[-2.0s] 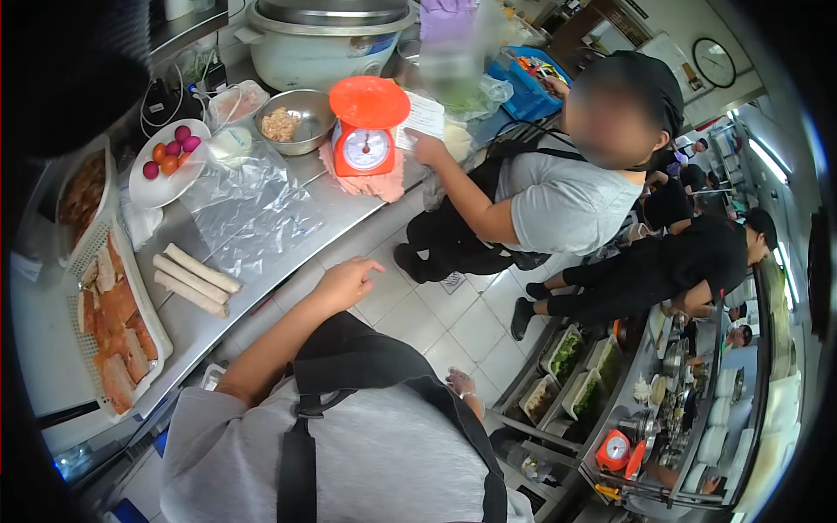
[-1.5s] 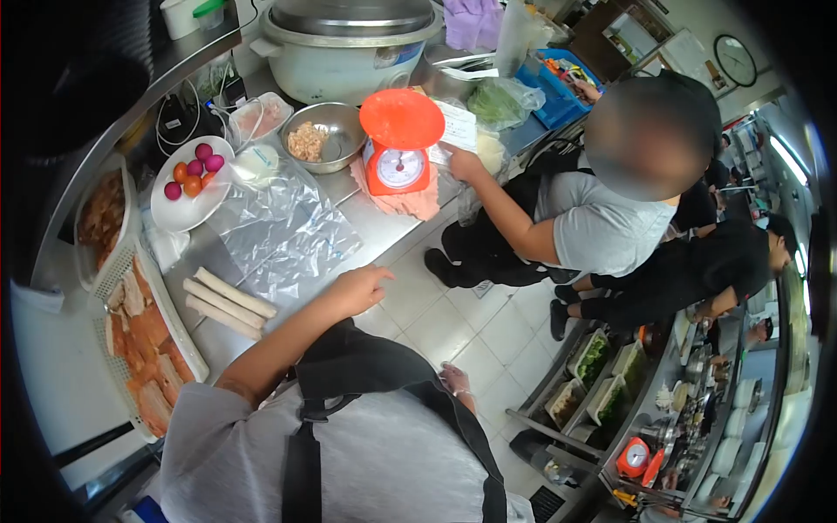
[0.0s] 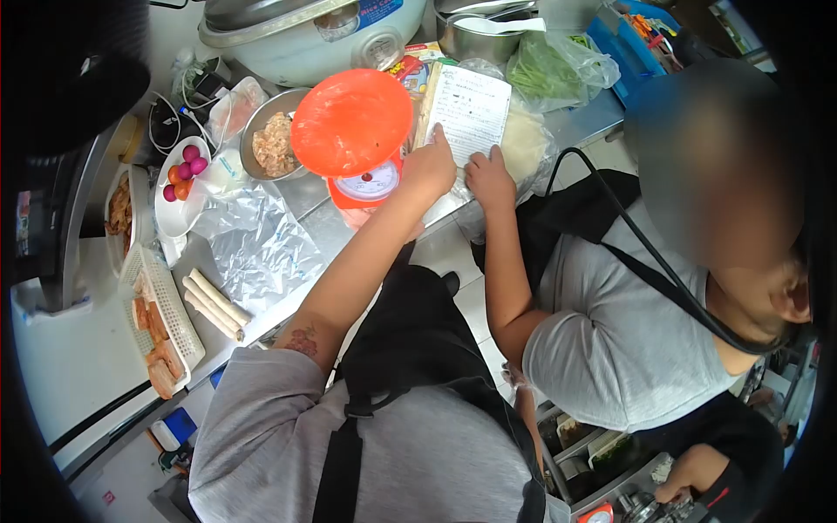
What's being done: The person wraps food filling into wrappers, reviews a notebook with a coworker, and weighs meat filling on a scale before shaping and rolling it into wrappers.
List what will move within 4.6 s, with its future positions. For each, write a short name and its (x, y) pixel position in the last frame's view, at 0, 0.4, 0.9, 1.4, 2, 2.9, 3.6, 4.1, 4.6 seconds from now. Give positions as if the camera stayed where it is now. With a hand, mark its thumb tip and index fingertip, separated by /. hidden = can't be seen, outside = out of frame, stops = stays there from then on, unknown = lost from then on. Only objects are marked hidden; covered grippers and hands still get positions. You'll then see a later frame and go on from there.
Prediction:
left hand: (445, 163)/(431, 126) (473, 166)/(483, 135) (476, 159)/(490, 141) (472, 156)/(486, 134) (467, 174)/(478, 145) (451, 165)/(430, 130) (448, 165)/(430, 130) (447, 164)/(424, 133) (433, 219)/(428, 183)
right hand: (506, 364)/(505, 358) (465, 161)/(472, 143) (464, 157)/(485, 136) (467, 174)/(467, 163) (473, 172)/(467, 161) (468, 170)/(465, 163) (463, 161)/(458, 149) (440, 142)/(429, 127) (494, 340)/(495, 330)

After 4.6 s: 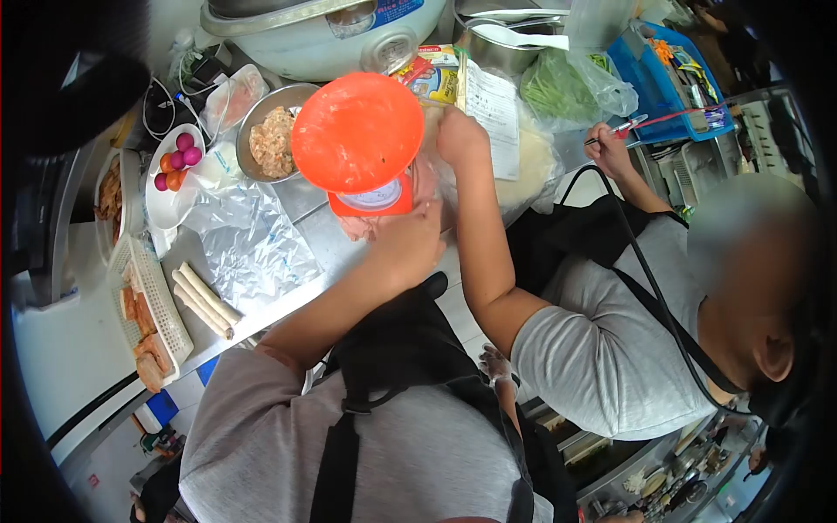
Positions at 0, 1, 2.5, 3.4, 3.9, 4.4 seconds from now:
left hand: (435, 241)/(432, 203) (456, 287)/(454, 268) (520, 121)/(538, 104) (520, 118)/(536, 102) stops
right hand: (480, 348)/(482, 338) (486, 360)/(488, 351) (474, 368)/(474, 361) stops

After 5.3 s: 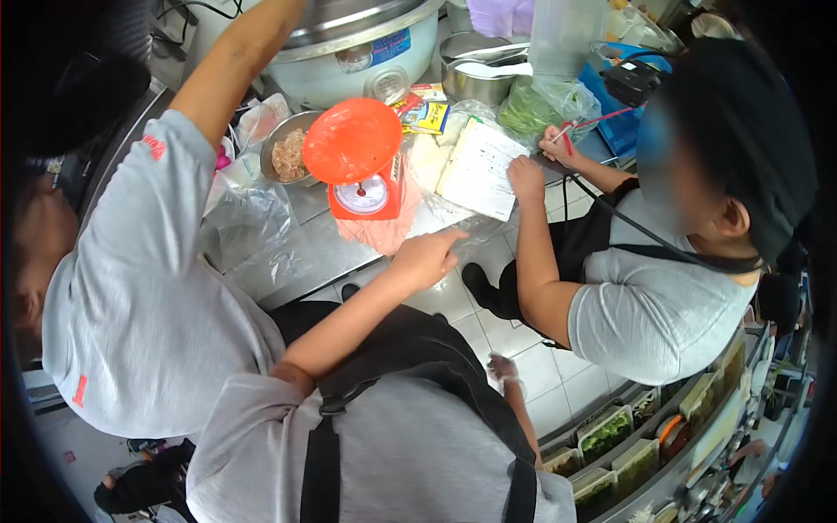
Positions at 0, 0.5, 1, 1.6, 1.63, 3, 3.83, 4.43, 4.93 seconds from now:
left hand: (451, 256)/(463, 234) (412, 336)/(424, 319) (352, 400)/(359, 383) (323, 451)/(324, 436) (323, 452)/(324, 438) (404, 495)/(398, 487) (317, 479)/(316, 472) (268, 413)/(275, 412) (266, 411)/(270, 409)
right hand: (494, 362)/(488, 353) (485, 364)/(481, 364) (468, 355)/(465, 352) (451, 367)/(448, 366) (452, 368)/(449, 368) (401, 417)/(385, 404) (263, 479)/(260, 475) (307, 423)/(308, 414) (394, 453)/(393, 453)

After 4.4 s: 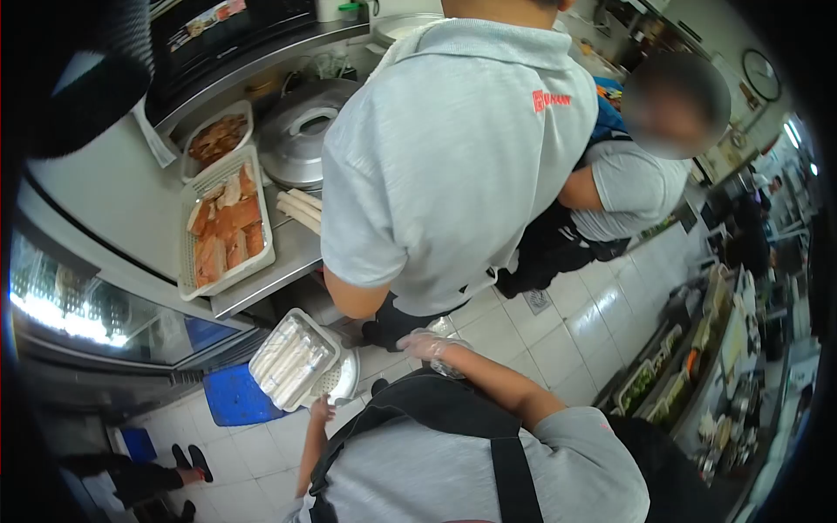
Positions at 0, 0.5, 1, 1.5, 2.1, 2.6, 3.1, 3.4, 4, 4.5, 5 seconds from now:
left hand: (325, 391)/(329, 394) (326, 384)/(329, 384) (315, 391)/(317, 392) (311, 395)/(315, 400) (313, 401)/(315, 401) (319, 409)/(321, 408) stops
right hand: (409, 356)/(405, 350) (477, 411)/(473, 413) (440, 365)/(438, 356) (460, 393)/(456, 387) (431, 377)/(430, 372) (446, 390)/(446, 383) (448, 389)/(447, 385) (454, 399)/(451, 391) (447, 396)/(445, 391) (454, 399)/(448, 398) (439, 392)/(436, 388)

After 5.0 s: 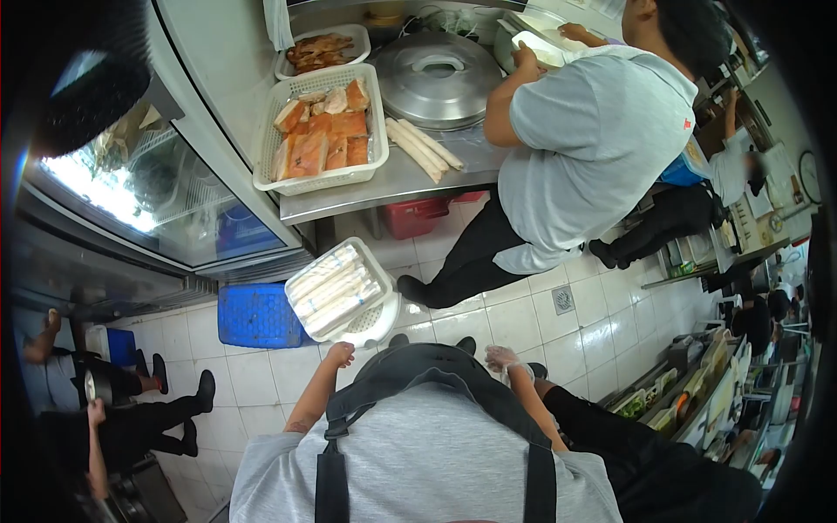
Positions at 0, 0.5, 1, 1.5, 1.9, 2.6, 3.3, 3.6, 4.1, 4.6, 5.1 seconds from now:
right hand: (484, 354)/(481, 350) (484, 352)/(482, 347) (485, 353)/(482, 348) (484, 354)/(483, 348) (486, 355)/(484, 352) (488, 358)/(487, 356) (489, 370)/(489, 366) (485, 363)/(483, 359) stops

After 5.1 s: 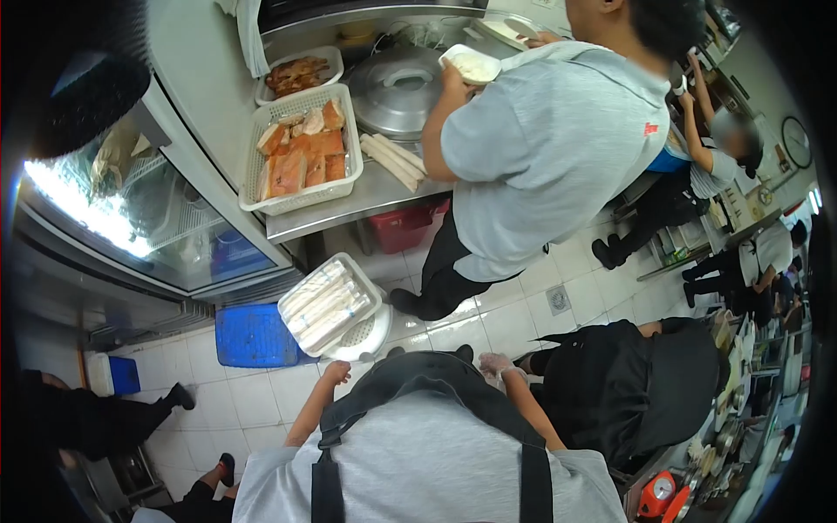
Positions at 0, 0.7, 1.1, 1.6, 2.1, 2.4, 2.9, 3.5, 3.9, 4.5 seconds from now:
white wrapped spring roll: (404, 154) (404, 154) (404, 154) (404, 154) (404, 154) (404, 154) (404, 154) (404, 154) (413, 143) (422, 121)
left hand: (351, 364)/(352, 368) (351, 359)/(351, 362) (354, 369)/(354, 368) (353, 358)/(353, 364) (355, 361)/(353, 367) (356, 351)/(356, 358) (346, 372)/(343, 373) (434, 173)/(441, 164) (436, 147)/(443, 137) (437, 128)/(449, 109)
right hand: (478, 364)/(476, 361) (481, 366)/(482, 368) (482, 361)/(480, 362) (483, 374)/(483, 373) (484, 361)/(486, 358) (489, 369)/(487, 365) (474, 330)/(472, 325) (472, 257)/(463, 252) (491, 198)/(482, 198) (490, 124)/(488, 117)

